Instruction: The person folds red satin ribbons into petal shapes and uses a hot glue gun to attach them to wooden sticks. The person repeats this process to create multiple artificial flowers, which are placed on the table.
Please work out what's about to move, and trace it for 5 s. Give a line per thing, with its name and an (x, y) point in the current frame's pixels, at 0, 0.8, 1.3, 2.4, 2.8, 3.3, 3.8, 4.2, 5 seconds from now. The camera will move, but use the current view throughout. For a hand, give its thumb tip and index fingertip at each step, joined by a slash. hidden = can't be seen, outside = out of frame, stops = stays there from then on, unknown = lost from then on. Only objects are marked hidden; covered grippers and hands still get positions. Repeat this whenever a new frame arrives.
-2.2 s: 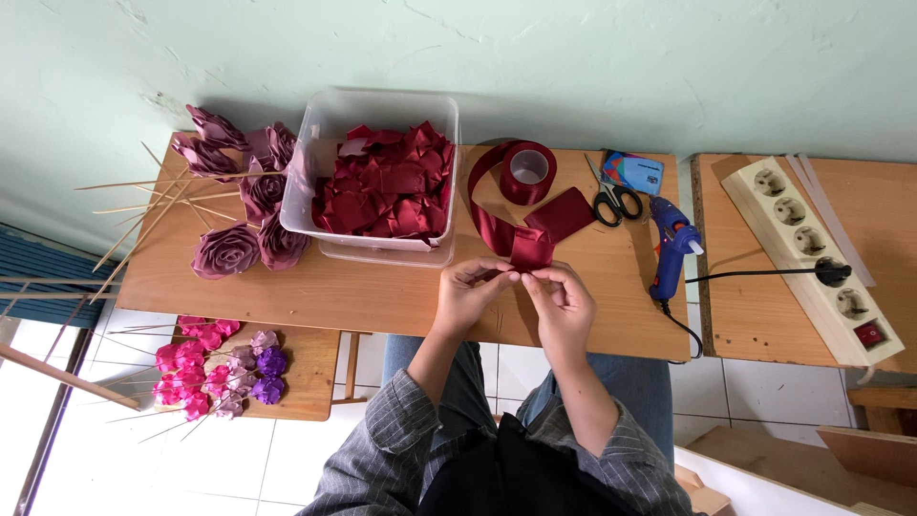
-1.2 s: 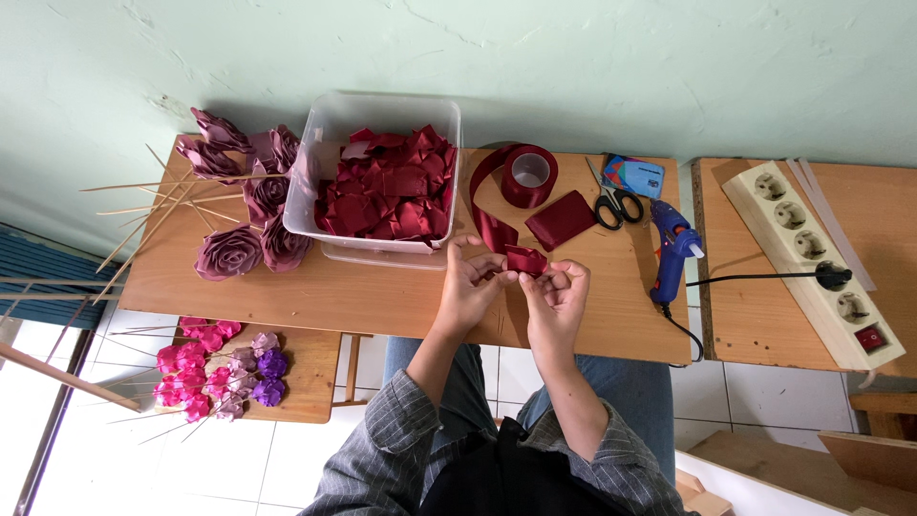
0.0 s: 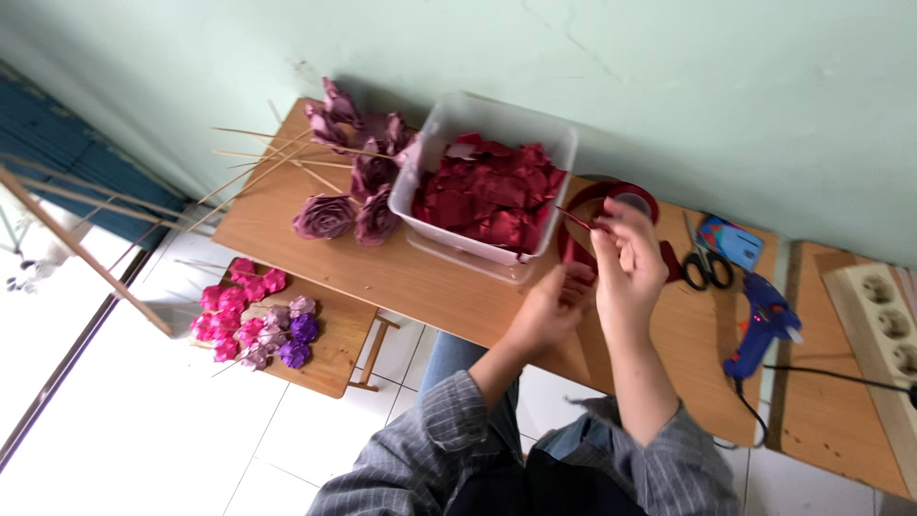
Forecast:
red satin ribbon piece: hidden hidden (661, 258) (614, 315) stops
blue hot glue gun: (764, 322) (764, 322) (764, 322) (764, 322) (785, 326) (715, 341) (702, 339) stops
left hand: (597, 305)/(590, 273) (601, 302)/(605, 289) stops
right hand: (594, 227)/(597, 222) (642, 237)/(649, 222) (641, 280)/(654, 269) (796, 357)/(822, 371) (755, 328)/(782, 333) (688, 344)/(698, 344) (685, 334)/(699, 353) stops

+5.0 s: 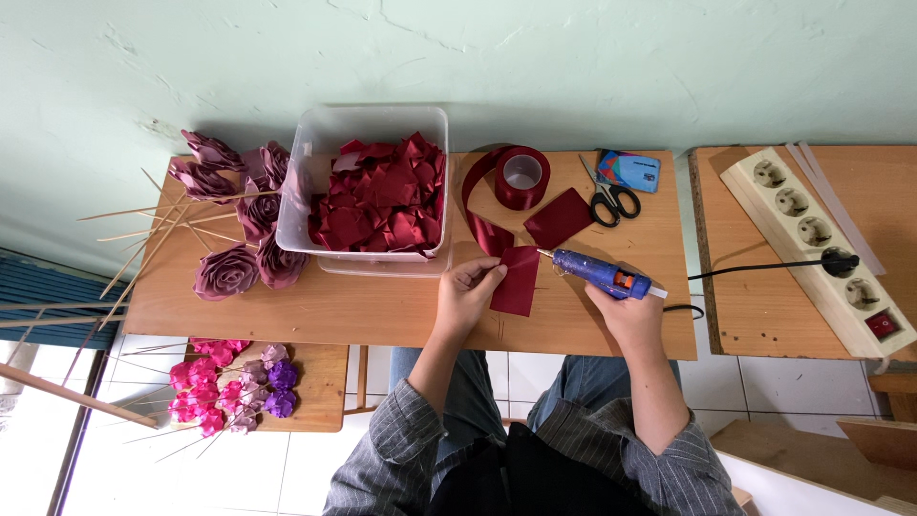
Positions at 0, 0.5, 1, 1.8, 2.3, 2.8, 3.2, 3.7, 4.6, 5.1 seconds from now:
red satin ribbon piece: (516, 281) (511, 266) (498, 255) (495, 253) (498, 255) (499, 257) (501, 260) (508, 277) (527, 248) (526, 247)
blue hot glue gun: (603, 275) (605, 283) (595, 287) (584, 285) (668, 234) (670, 240) stops
left hand: (504, 269)/(503, 262) (493, 260)/(494, 254) (481, 254)/(479, 248) (472, 254)/(467, 251) (479, 254)/(475, 250) (481, 253)/(477, 249) (483, 257)/(481, 253) (498, 268)/(498, 265) (513, 278)/(516, 264) (520, 286)/(516, 264)
right hand: (587, 274)/(606, 293) (583, 282)/(601, 296) (582, 284)/(601, 300) (575, 286)/(598, 302) (647, 255)/(658, 254) (652, 258)/(665, 258) (638, 281)/(704, 272) (527, 299)/(520, 295) (524, 279)/(526, 276) (522, 276)/(524, 276)

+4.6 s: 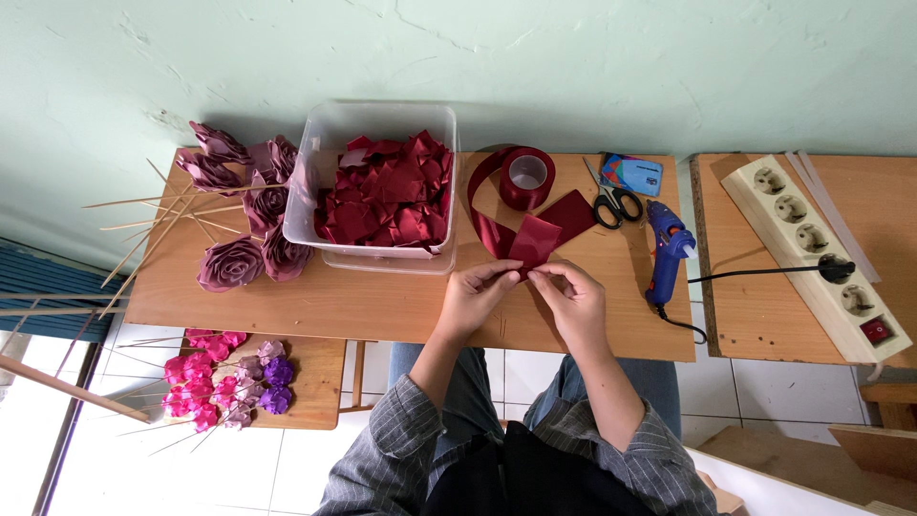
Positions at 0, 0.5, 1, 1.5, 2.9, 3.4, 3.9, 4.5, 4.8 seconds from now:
red satin ribbon piece: (533, 245) (532, 245) (528, 243) (537, 248) (523, 293) (516, 291) (514, 290) (515, 293) (514, 300)
left hand: (518, 274)/(521, 261) (524, 282)/(521, 261) (522, 281)/(515, 253) (519, 283)/(523, 260) (518, 282)/(519, 284) (508, 272)/(512, 278) (506, 271)/(512, 279) (511, 274)/(516, 280) (515, 280)/(521, 286)
right hand: (529, 276)/(531, 273) (527, 272)/(529, 273) (525, 272)/(545, 248) (518, 277)/(525, 276) (533, 278)/(541, 273) (530, 276)/(522, 268) (533, 277)/(516, 268) (544, 281)/(543, 267) (521, 286)/(523, 291)

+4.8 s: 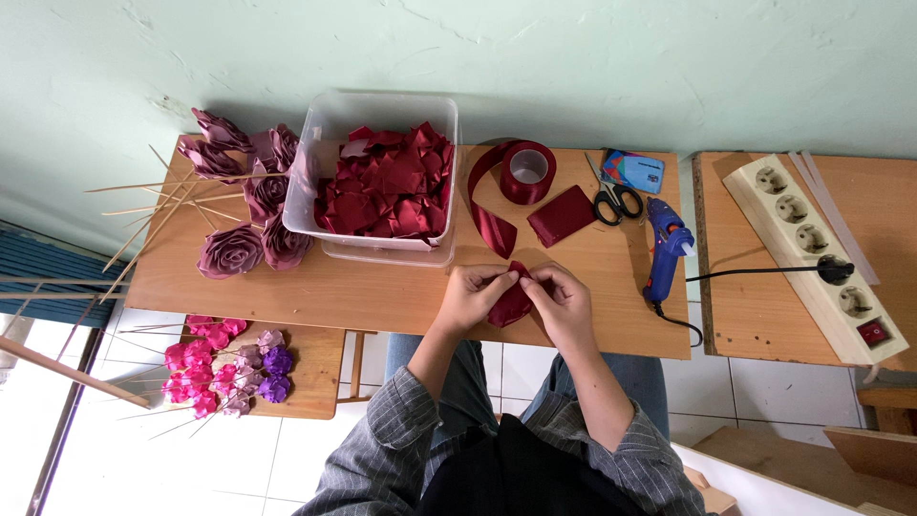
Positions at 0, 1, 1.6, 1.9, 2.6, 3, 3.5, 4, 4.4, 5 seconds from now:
red satin ribbon piece: (512, 295) (510, 307) (521, 262) (523, 269) stops
blue hot glue gun: (669, 244) (669, 244) (669, 244) (669, 244) (669, 244) (686, 241) (600, 283) (591, 282) stops
left hand: (514, 275)/(520, 281) (520, 285)/(522, 291) (522, 271)/(517, 270) (522, 280)/(520, 274) (513, 269)/(516, 262) stops
right hand: (519, 281)/(521, 286) (521, 282)/(521, 280) (550, 271)/(554, 271) (535, 274)/(543, 269) (634, 269)/(696, 250) (656, 259)/(665, 257) (580, 294)/(593, 307) stops

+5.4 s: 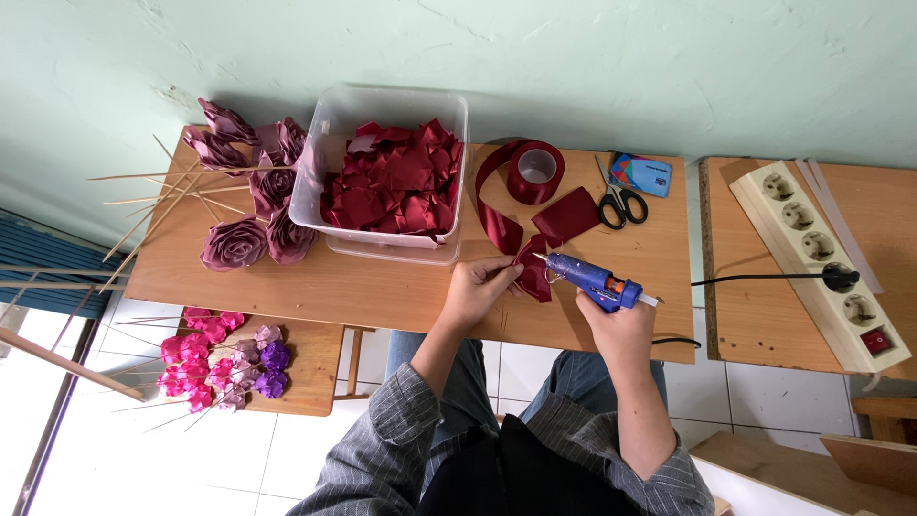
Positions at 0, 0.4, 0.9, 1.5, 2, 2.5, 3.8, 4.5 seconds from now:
red satin ribbon piece: (533, 268) (533, 268) (534, 269) (527, 258) (526, 257) stops
blue hot glue gun: (593, 281) (603, 281) (606, 281) (597, 299) (593, 298) (605, 296) (660, 266) (688, 237)
left hand: (515, 270)/(522, 260) (513, 269)/(520, 261) (516, 270)/(521, 260) (512, 260)/(516, 253) stops
right hand: (587, 295)/(597, 311) (591, 297)/(601, 310) (600, 295)/(605, 312) (587, 313)/(602, 330) (583, 310)/(598, 327) (596, 308)/(609, 323) (645, 273)/(651, 285) (655, 255)/(692, 248)

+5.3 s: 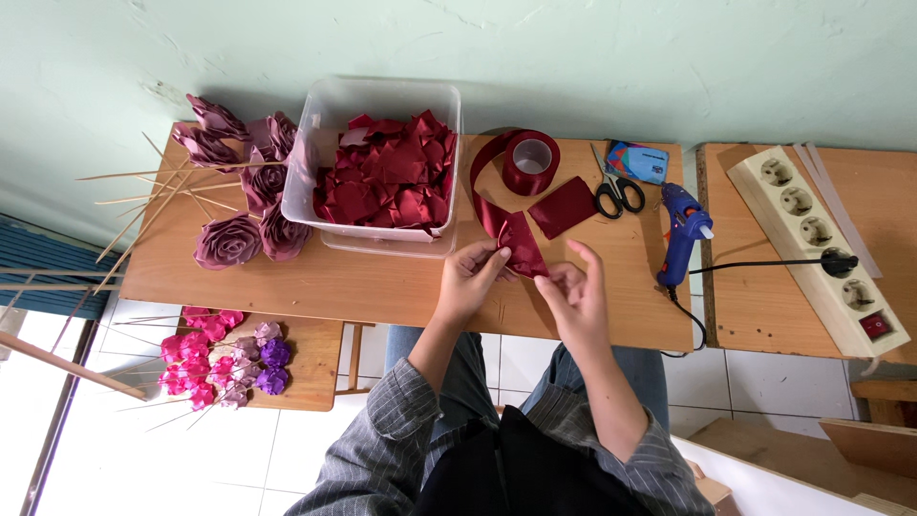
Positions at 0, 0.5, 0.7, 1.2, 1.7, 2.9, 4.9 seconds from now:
red satin ribbon piece: (521, 245) (534, 235) (526, 234) (516, 236) (513, 233) stops
left hand: (507, 252)/(510, 244) (523, 271)/(524, 255) (519, 268)/(529, 262) (517, 268)/(520, 262) (517, 265)/(513, 260) (501, 252)/(461, 238) (502, 253)/(462, 238)
right hand: (534, 282)/(569, 241) (547, 267)/(583, 234) (540, 268)/(573, 233) (534, 273)/(553, 243) (529, 267)/(535, 260) (506, 252)/(532, 238) (508, 258)/(534, 234)

